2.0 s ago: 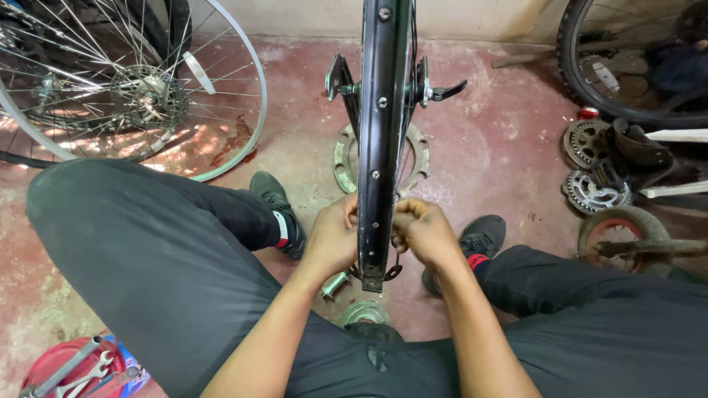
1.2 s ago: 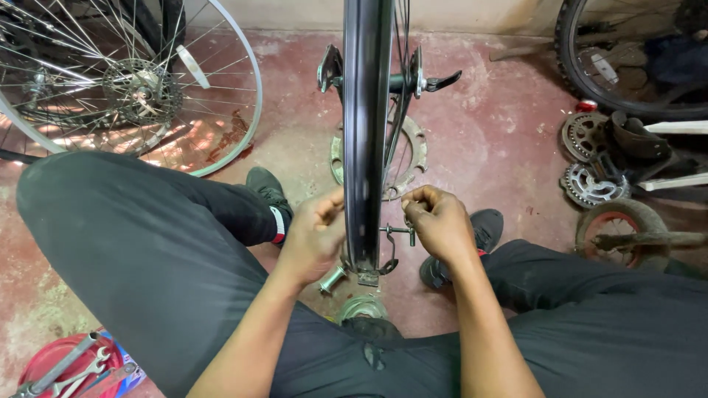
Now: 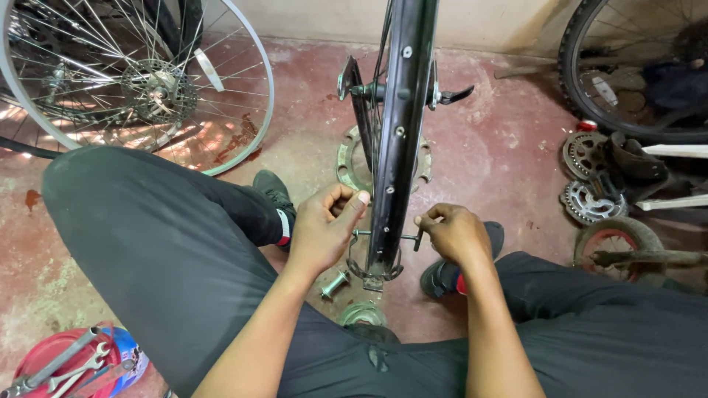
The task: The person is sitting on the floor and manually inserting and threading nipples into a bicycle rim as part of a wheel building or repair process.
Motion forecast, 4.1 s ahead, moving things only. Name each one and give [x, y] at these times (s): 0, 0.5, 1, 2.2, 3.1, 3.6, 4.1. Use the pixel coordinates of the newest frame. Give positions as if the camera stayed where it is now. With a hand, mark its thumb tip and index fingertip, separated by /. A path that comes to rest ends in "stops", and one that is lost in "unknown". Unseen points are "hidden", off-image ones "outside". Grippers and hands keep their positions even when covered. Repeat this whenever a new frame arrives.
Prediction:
black bicycle wheel: [398, 133] [404, 134] [395, 134] [403, 129] [437, 105] [404, 145] [388, 111]
left hand: [364, 197]/[363, 209] [370, 194]/[365, 191] [371, 207]/[380, 216] [341, 177]/[362, 196] outside [320, 40]/[330, 57] [302, 109]/[303, 119]
right hand: [422, 224]/[423, 230] [424, 231]/[430, 243] [421, 261]/[427, 255] [431, 242]/[433, 245] [459, 165]/[466, 173] [439, 229]/[452, 225] [455, 207]/[454, 207]

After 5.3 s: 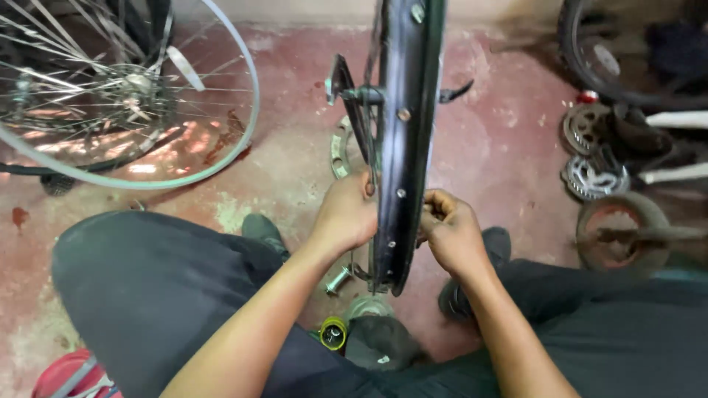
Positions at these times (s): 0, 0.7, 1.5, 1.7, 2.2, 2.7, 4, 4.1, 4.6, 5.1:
black bicycle wheel: [402, 144] [359, 146] [373, 162] [375, 162] [378, 158] [372, 157] [371, 153] [370, 152] [372, 153] [362, 154]
small round metal spoke wrench: hidden [408, 212] [415, 215] [415, 216] [413, 220] [413, 221] [407, 225] [406, 226] [402, 228] [398, 229]
left hand: [389, 192]/[383, 199] [360, 195]/[359, 189] [368, 213]/[361, 216] [359, 198]/[357, 198] [364, 192]/[360, 186] [371, 203]/[368, 209] [360, 200]/[360, 190] [369, 213]/[363, 205] stops
right hand: [416, 215]/[409, 207] [410, 216]/[404, 201] [419, 216]/[415, 201] [419, 217]/[417, 202] [414, 220]/[411, 207] [413, 222]/[410, 209] [408, 227]/[404, 214] stops

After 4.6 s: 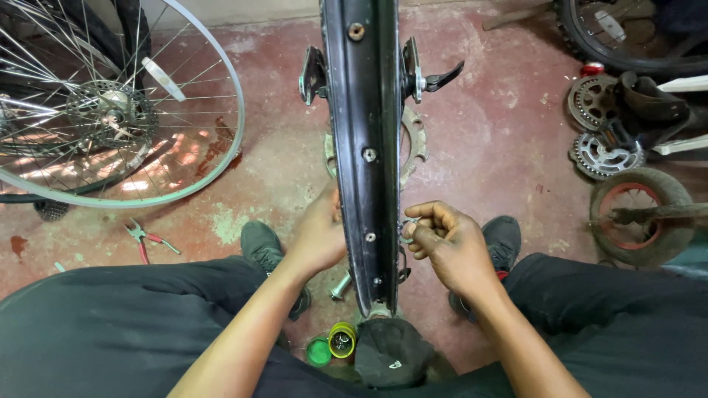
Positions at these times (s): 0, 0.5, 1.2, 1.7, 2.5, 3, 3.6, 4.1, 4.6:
black bicycle wheel: [367, 155] [357, 156] [358, 158] [353, 155] [382, 150] [381, 150] [365, 151] stops
small round metal spoke wrench: [409, 230] [405, 232] [397, 240] [391, 236] hidden hidden [399, 225] [419, 217] [394, 240]
left hand: [372, 216]/[362, 204] [368, 219]/[361, 209] [374, 226]/[369, 222] [376, 226]/[374, 225] [378, 226]/[383, 227] [383, 239]/[380, 243] [378, 228]/[366, 226] [386, 247]/[386, 248] [377, 251]/[380, 256]
right hand: [412, 229]/[407, 216] [411, 231]/[405, 218] [401, 243]/[391, 228] [394, 239]/[390, 223] [375, 250]/[387, 251] [386, 246]/[389, 239] [389, 229]/[384, 220] [425, 221]/[420, 206] [395, 244]/[384, 231]

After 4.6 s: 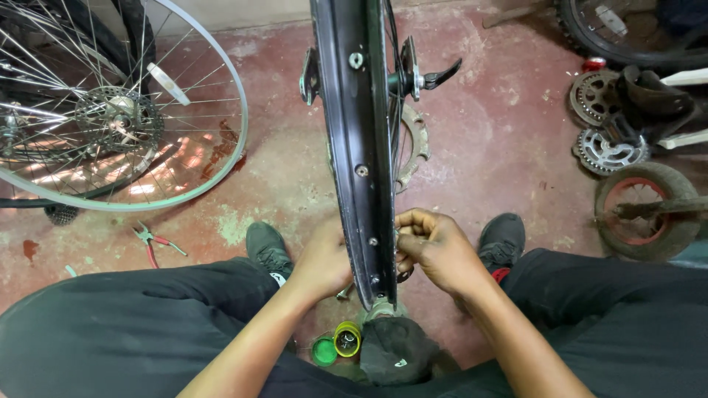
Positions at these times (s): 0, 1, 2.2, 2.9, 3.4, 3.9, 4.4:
black bicycle wheel: [361, 153] [376, 144] [367, 153] [380, 152] [372, 154] [360, 159] [359, 158]
small round metal spoke wrench: [397, 238] hidden hidden hidden hidden [396, 215] [410, 199]
left hand: [379, 249]/[382, 254] [367, 233]/[381, 233] [375, 229]/[372, 236] [365, 240]/[381, 231] [365, 231]/[379, 231] [354, 207]/[365, 215] [358, 216]/[367, 218]
right hand: [398, 242]/[387, 229] [384, 258]/[387, 241] [380, 252]/[381, 238] [398, 252]/[397, 262] [390, 248]/[397, 256] [393, 224]/[399, 218] [410, 211]/[419, 210]

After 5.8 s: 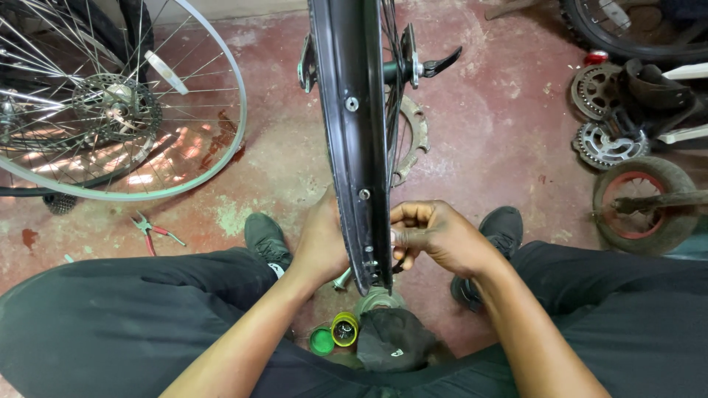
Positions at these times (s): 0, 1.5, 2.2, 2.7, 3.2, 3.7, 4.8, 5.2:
black bicycle wheel: [358, 146] [364, 145] [363, 144] [364, 141] [385, 139] [384, 137] [389, 142] [373, 148]
small round metal spoke wrench: [394, 234] hidden hidden hidden hidden hidden [433, 182] [426, 190]
left hand: [378, 226]/[365, 204] [378, 220]/[367, 204] [372, 217]/[365, 215] [373, 215]/[368, 216] [365, 212]/[374, 208] [364, 214]/[377, 217] [363, 213]/[372, 213] [339, 190]/[355, 216]
right hand: [385, 240]/[379, 229] [390, 242]/[393, 239] [390, 227]/[386, 220] [388, 225]/[383, 226] [384, 233]/[394, 242] [391, 244]/[398, 252] [428, 188]/[429, 176] [422, 195]/[422, 182]

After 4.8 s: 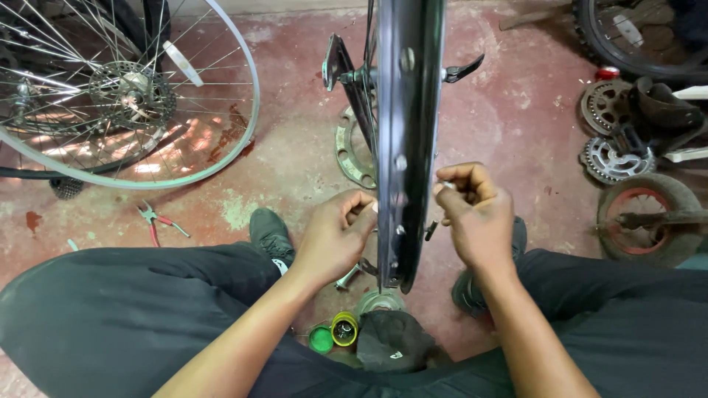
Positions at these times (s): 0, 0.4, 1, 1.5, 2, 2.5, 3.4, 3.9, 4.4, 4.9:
black bicycle wheel: [404, 144] [391, 147] [380, 142] [385, 143] [375, 143] [377, 143] [376, 142] [383, 143] [375, 142] [371, 144]
small round metal spoke wrench: [445, 186] [437, 193] [435, 196] [432, 197] [430, 199] [426, 201] [421, 201] [419, 201] [423, 200] [425, 202]
left hand: [374, 212]/[382, 213] [355, 188]/[368, 214] [365, 188]/[376, 198] [372, 212]/[371, 198] [356, 190]/[368, 201] [368, 194]/[369, 197] [352, 180]/[361, 173] [374, 205]/[378, 207] [351, 183]/[366, 204] [359, 186]/[367, 189]
right hand: [439, 191]/[441, 179] [433, 198]/[434, 185] [430, 202]/[428, 190] [426, 203]/[424, 191] [426, 205]/[422, 193] [422, 208]/[419, 195] stops

